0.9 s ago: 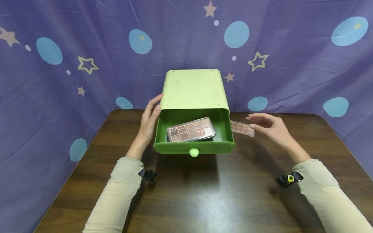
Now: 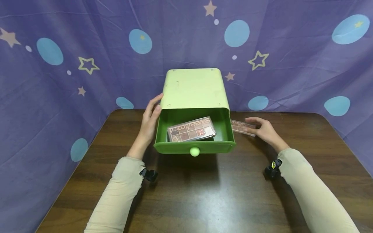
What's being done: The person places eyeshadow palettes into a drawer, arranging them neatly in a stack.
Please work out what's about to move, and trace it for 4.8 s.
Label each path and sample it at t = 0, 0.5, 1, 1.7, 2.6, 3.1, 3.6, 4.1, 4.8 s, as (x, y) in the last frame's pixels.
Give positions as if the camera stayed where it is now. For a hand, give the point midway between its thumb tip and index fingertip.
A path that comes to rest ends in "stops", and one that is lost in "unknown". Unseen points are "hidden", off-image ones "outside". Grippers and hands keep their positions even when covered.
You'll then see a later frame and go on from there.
clear-cased eyeshadow palette: (241, 127) (241, 127) (240, 127) (243, 128) (255, 129) (260, 125) (249, 126) (228, 125) (203, 126)
right hand: (241, 125) (239, 128) (238, 129) (239, 130) (253, 133) (260, 130) (250, 131) (228, 133) (201, 130)

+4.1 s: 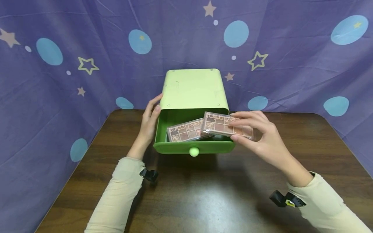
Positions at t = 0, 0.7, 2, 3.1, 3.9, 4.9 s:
clear-cased eyeshadow palette: (227, 126) (203, 126) (193, 127) (193, 127) (193, 127) (193, 124)
right hand: (227, 133) (200, 130) (192, 125) (195, 158) (191, 155) (190, 150)

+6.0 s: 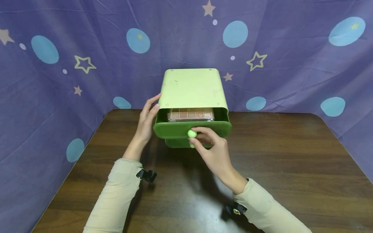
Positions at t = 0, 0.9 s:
green drawer with round knob: (192, 126) (192, 116)
right hand: (187, 135) (186, 123)

